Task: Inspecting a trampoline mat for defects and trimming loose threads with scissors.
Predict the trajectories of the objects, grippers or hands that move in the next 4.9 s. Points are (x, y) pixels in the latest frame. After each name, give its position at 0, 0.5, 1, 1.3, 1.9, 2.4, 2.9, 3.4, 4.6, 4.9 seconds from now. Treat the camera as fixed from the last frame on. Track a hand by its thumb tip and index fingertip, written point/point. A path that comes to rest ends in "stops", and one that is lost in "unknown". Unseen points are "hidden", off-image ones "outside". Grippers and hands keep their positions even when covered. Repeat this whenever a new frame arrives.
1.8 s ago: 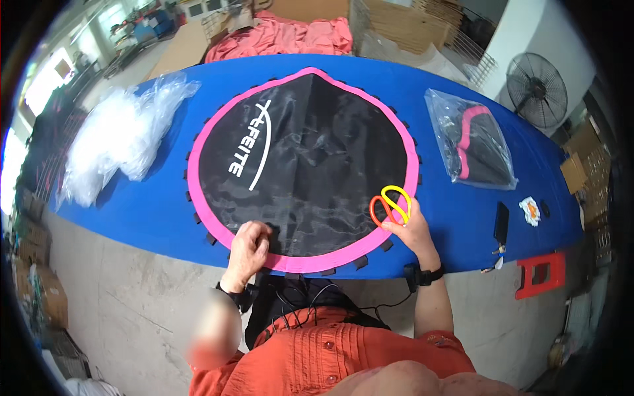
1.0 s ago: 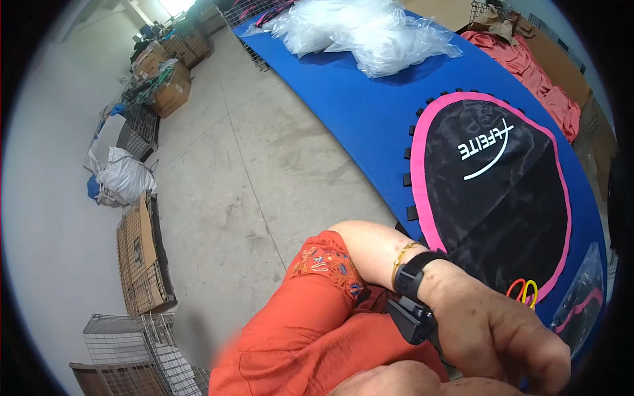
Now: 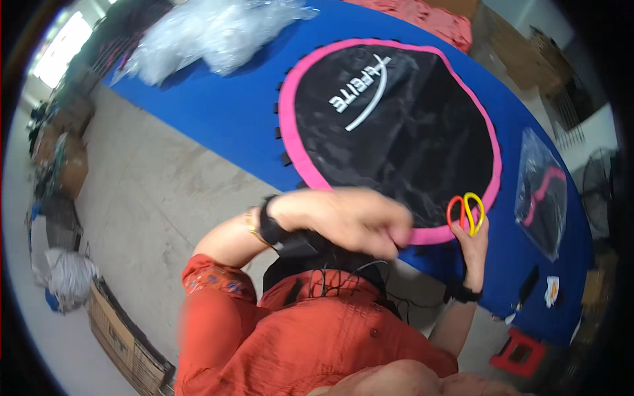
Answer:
scissors with red and yellow handles: (468, 218) (460, 215) (396, 162) (386, 177) (424, 193) (445, 208) (453, 204) (416, 215) (386, 177) (381, 183)
left hand: (387, 249)/(391, 243) (347, 216)/(354, 197) (351, 219)/(362, 199) (350, 219)/(361, 199) (348, 216)/(358, 197) (346, 215)/(356, 190) (351, 226)/(355, 189) unknown
right hand: (453, 225)/(476, 208) (445, 222)/(475, 202) (387, 181)/(412, 145) (380, 193)/(405, 156) (413, 210)/(443, 180) (434, 219)/(468, 196) (439, 217)/(474, 197) (403, 229)/(437, 204) (377, 197)/(402, 160) (376, 200)/(400, 162)

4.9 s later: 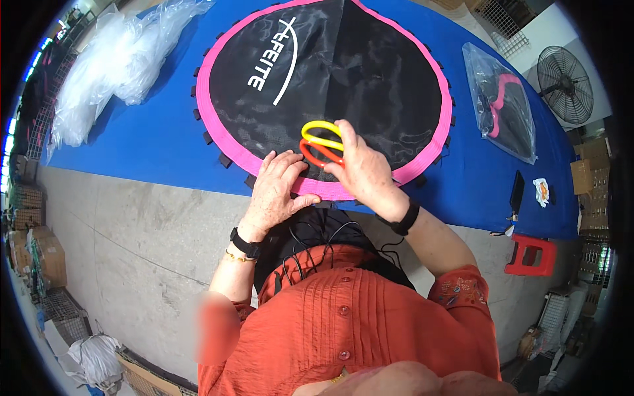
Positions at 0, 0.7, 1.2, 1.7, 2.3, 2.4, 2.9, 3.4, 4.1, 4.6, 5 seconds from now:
scissors with red and yellow handles: (328, 147) (372, 127) (391, 140) (370, 136) (345, 136) (352, 121) (346, 124) (317, 118) (281, 128) (357, 122) (352, 126)
left hand: (320, 202)/(303, 165) (321, 202)/(304, 165) (335, 193)/(320, 160) (282, 165)/(268, 146) (282, 166)/(268, 147) (283, 166)/(269, 146) (282, 165)/(267, 150) (284, 165)/(270, 151) (283, 165)/(270, 151) (282, 165)/(276, 147) (281, 165)/(274, 146)
right hand: (330, 165)/(341, 119) (367, 147)/(389, 110) (381, 158)/(408, 124) (364, 155)/(388, 118) (344, 154)/(361, 113) (348, 143)/(367, 104) (341, 145)/(359, 105) (314, 142)/(329, 101) (285, 151)/(298, 107) (351, 143)/(372, 105) (349, 147)/(367, 107)

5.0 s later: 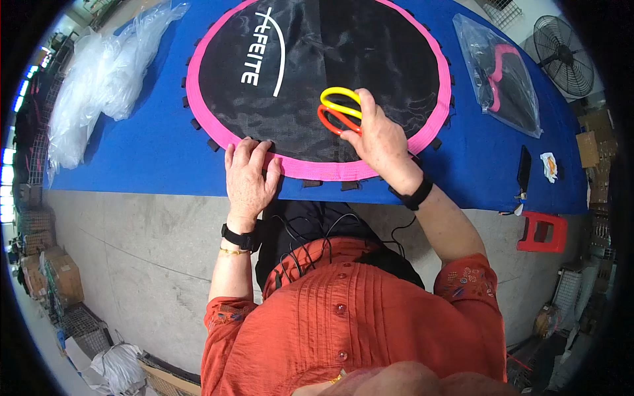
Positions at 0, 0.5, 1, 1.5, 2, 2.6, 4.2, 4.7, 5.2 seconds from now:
scissors with red and yellow handles: (345, 113) (365, 112) (346, 106) (339, 106) (340, 139) (437, 99) (385, 151) (384, 150) (387, 144)
right hand: (345, 135)/(358, 92) (363, 132)/(378, 93) (345, 128)/(360, 88) (341, 129)/(354, 87) (344, 164)/(353, 116) (428, 116)/(453, 92) (381, 180)/(397, 122) (378, 176)/(396, 121) (378, 171)/(400, 121)

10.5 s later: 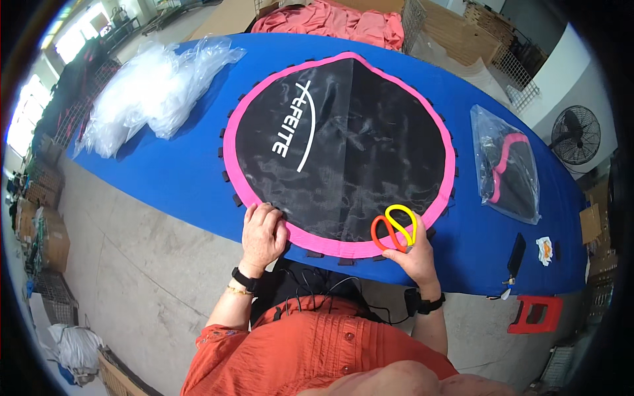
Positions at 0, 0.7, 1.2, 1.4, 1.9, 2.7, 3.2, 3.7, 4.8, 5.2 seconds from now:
left hand: (280, 222)/(280, 213) (280, 223)/(280, 214) (279, 223)/(280, 214) (281, 223)/(280, 214) (271, 213)/(285, 211) (272, 236)/(285, 228) (267, 254)/(251, 257) (262, 255)/(256, 263) (273, 256)/(269, 267) (280, 247)/(276, 259)

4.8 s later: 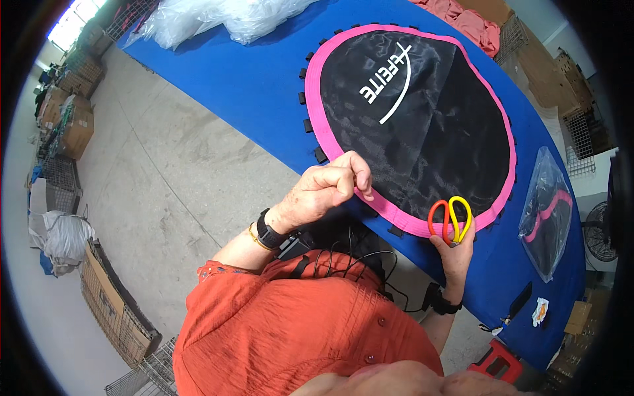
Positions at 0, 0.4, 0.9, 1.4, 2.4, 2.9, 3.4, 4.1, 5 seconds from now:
left hand: (349, 195)/(333, 205) (354, 189)/(343, 200) (352, 187)/(336, 193) (350, 198)/(338, 209) (341, 171)/(344, 165) (339, 171)/(344, 166) (342, 170)/(343, 166) (342, 172)/(345, 166) (342, 198)/(345, 170)

